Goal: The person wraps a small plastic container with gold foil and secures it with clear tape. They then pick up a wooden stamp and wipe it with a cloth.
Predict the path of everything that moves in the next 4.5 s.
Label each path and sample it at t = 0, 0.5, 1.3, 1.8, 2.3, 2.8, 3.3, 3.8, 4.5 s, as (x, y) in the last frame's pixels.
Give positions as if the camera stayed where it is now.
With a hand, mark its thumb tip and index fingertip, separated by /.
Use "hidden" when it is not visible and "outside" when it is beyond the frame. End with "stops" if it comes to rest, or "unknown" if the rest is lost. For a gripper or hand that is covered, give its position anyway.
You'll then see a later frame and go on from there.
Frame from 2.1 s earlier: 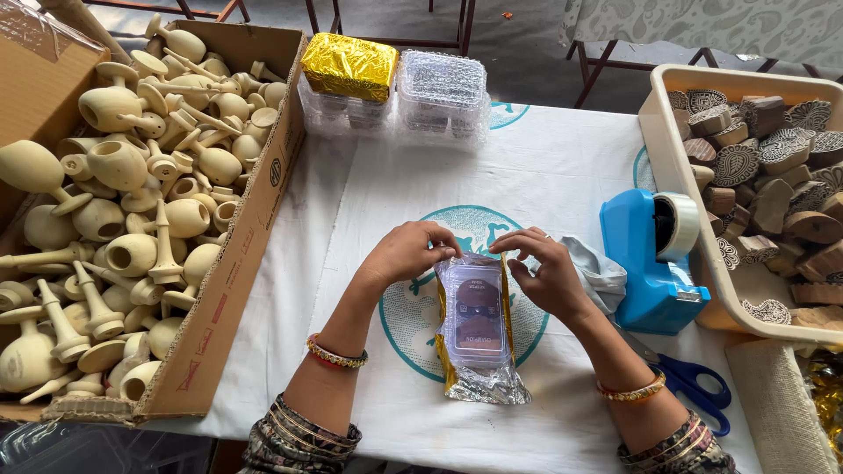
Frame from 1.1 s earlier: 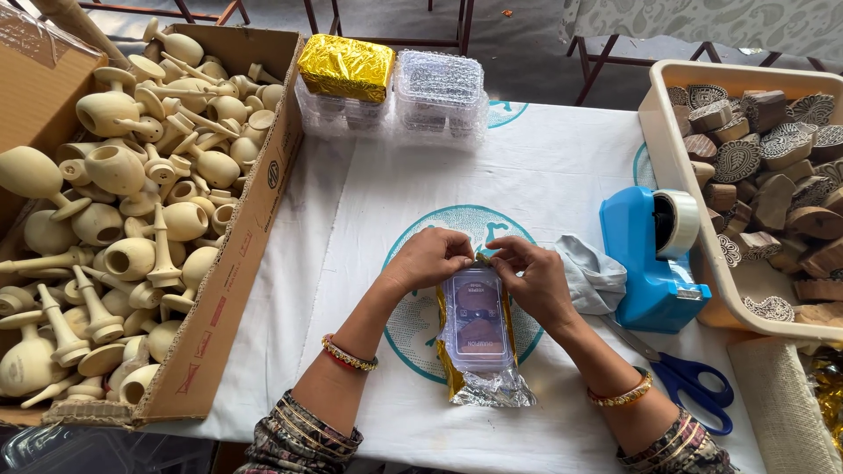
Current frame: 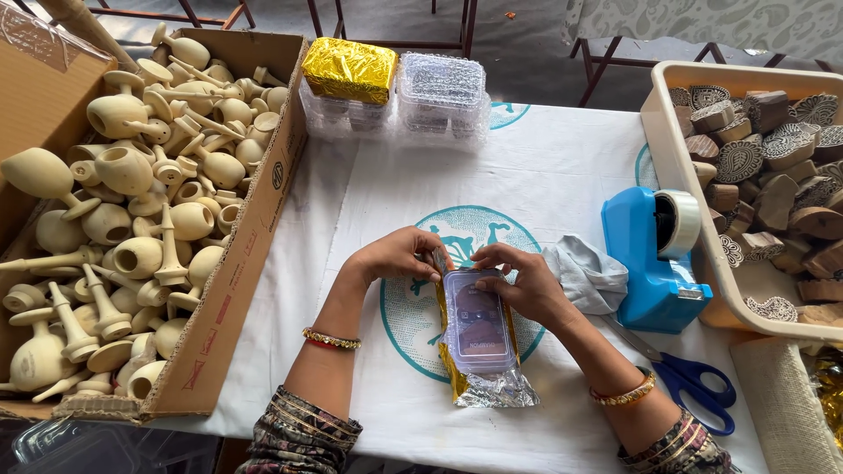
left hand: (438, 280)/(451, 268) (440, 265)/(453, 264) (466, 268)/(470, 254) (464, 267)/(463, 269) (465, 263)/(464, 264) (466, 268)/(463, 269) (465, 269)/(461, 268) (466, 272)/(466, 272) (475, 263)/(468, 265)
right hand: (477, 285)/(473, 261) (478, 283)/(475, 263) (482, 284)/(475, 266) (481, 285)/(475, 267) (480, 286)/(474, 271) (478, 269)/(475, 261) (473, 272)/(466, 258) (475, 288)/(463, 275) (486, 281)/(475, 251)

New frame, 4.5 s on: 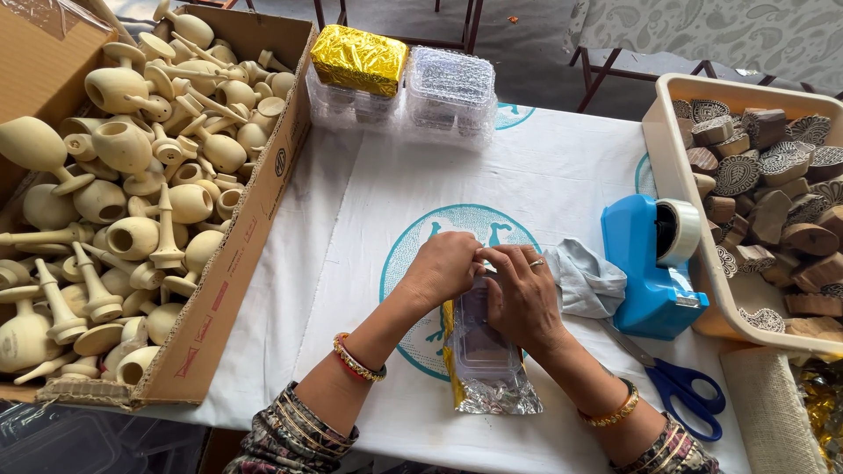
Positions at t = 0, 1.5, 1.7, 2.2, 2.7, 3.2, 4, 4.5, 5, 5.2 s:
strip of clear tape: hidden hidden hidden (677, 271) (679, 259) (683, 260) (683, 260) (682, 266) (677, 304) (677, 306)
left hand: (480, 263)/(473, 265) (470, 305)/(468, 282) stops
right hand: (492, 282)/(484, 251) (649, 285)/(659, 267) (674, 314)/(687, 297) (689, 280)/(698, 252) (699, 282)/(695, 258) (683, 277)/(691, 251) (689, 259)/(696, 250) (691, 276)/(703, 259) (690, 312)/(712, 301) (679, 312)/(706, 306)

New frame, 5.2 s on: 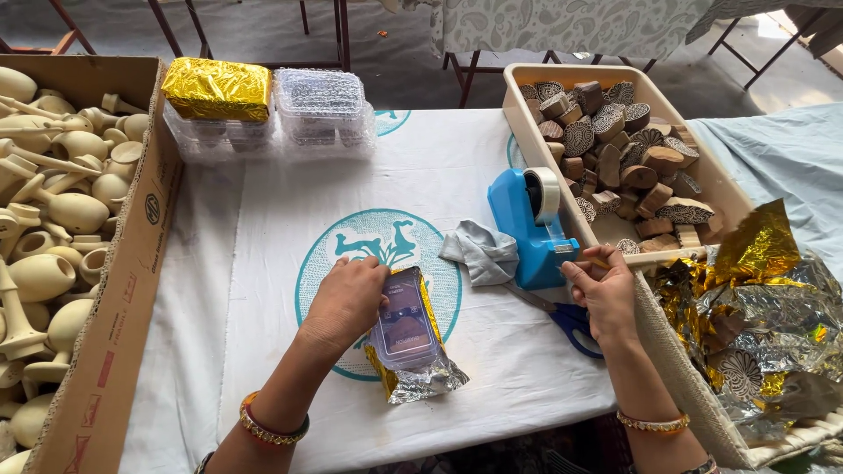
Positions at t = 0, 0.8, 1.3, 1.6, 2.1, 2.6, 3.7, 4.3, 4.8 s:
clear plastic container partly wrapped in gold foil: (406, 325) (412, 322) (414, 321) (412, 326) (418, 336) (420, 340) (422, 344) (426, 352) (424, 352)
strip of clear tape: (562, 259) (570, 259) (475, 277) (400, 263) hidden hidden hidden hidden hidden
left hand: (389, 303)/(380, 285) (394, 300)/(386, 277) (393, 298)/(386, 277) (392, 299)/(390, 278) (391, 273)/(393, 285) (395, 278)/(394, 285) (395, 297)/(405, 228) (406, 292)/(403, 269) (413, 319)/(413, 245)
right hand: (565, 264)/(584, 254) (567, 262)/(582, 268) (480, 292)/(478, 269) (427, 274)/(390, 254) (403, 278)/(370, 245) (428, 231)/(415, 192) (422, 243)/(418, 247) (416, 249)/(413, 252) (458, 237)/(479, 220)

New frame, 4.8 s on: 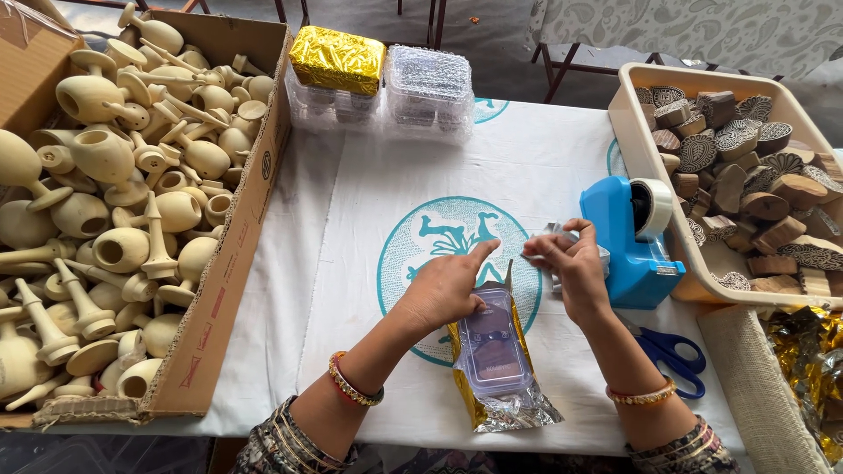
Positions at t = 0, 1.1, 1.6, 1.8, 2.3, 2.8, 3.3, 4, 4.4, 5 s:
clear plastic container partly wrapped in gold foil: (493, 346) (499, 334) (494, 338) (494, 338) (493, 336) (494, 337) (484, 333) (479, 329) (481, 333) (481, 337)
left hand: (485, 312)/(496, 239) (476, 286)/(509, 226) (474, 286)/(507, 230) (477, 285)/(505, 231) (459, 265)/(478, 219) (472, 293)/(456, 273) (471, 284)/(468, 277) (467, 274)/(472, 271) (470, 279)/(474, 247) (474, 282)/(476, 277)
right hand: (541, 238)/(565, 225) (491, 258)/(515, 230) (491, 276)/(510, 245) (487, 289)/(506, 251) (484, 285)/(501, 250) (488, 285)/(495, 260) (487, 279)/(508, 257) (482, 259)/(498, 240) (481, 264)/(490, 248) (486, 272)/(503, 255)

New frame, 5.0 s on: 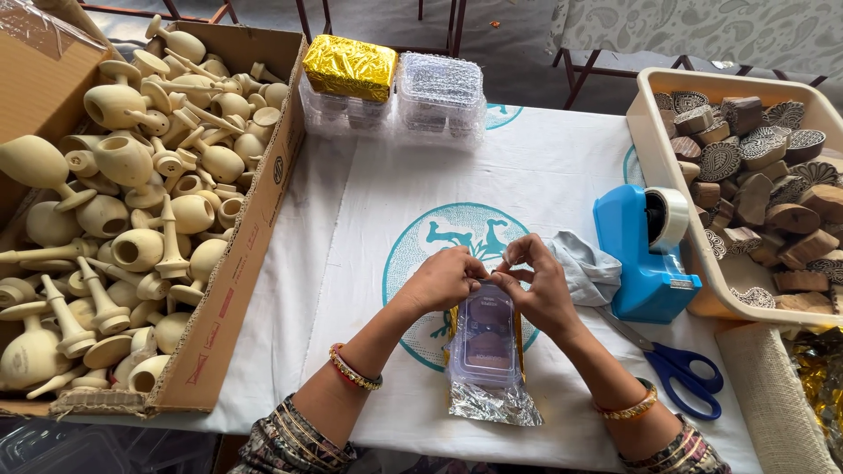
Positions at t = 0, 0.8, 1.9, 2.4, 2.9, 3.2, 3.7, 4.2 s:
right hand: (493, 277)/(511, 261) (503, 268)/(518, 255) (509, 287)/(510, 265) (503, 328)/(505, 315) (496, 296)/(494, 288) (494, 298)/(499, 282) (496, 287)/(505, 283) (498, 288)/(506, 280)

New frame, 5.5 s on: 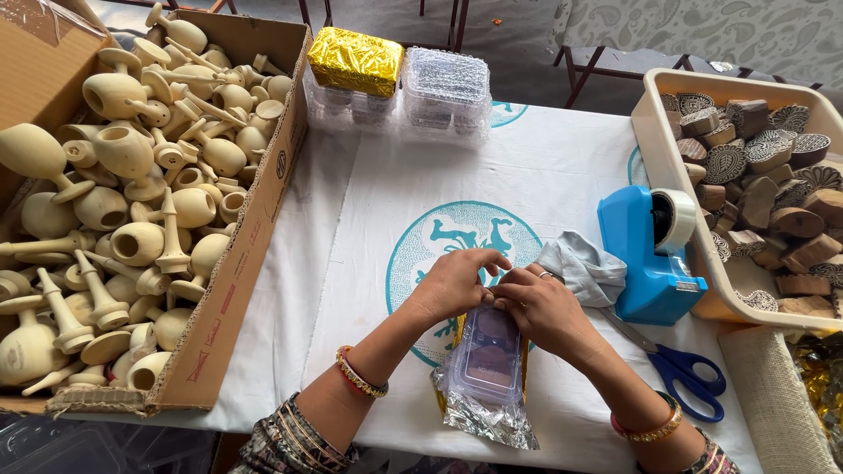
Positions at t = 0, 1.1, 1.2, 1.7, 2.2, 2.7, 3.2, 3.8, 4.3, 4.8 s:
clear plastic container partly wrapped in gold foil: (489, 359) (491, 358) (489, 358) (490, 358) (471, 351) (492, 302) (495, 304) (494, 307) (493, 310) (483, 312)
left hand: (491, 298)/(505, 270) (482, 289)/(507, 259) (481, 291)/(509, 258) (464, 262)/(493, 243) (452, 248)/(457, 220) (452, 230)/(426, 230) (465, 258)/(461, 234) (486, 268)/(470, 239) (473, 265)/(472, 260) (473, 240)/(465, 248)
right hand: (501, 303)/(497, 301) (502, 307)/(500, 282) (504, 306)/(496, 282) (529, 291)/(519, 266) (524, 365)/(450, 297) (496, 310)/(527, 249) (518, 259)/(526, 226) (522, 259)/(521, 243) (515, 260)/(514, 250) (503, 268)/(503, 259)

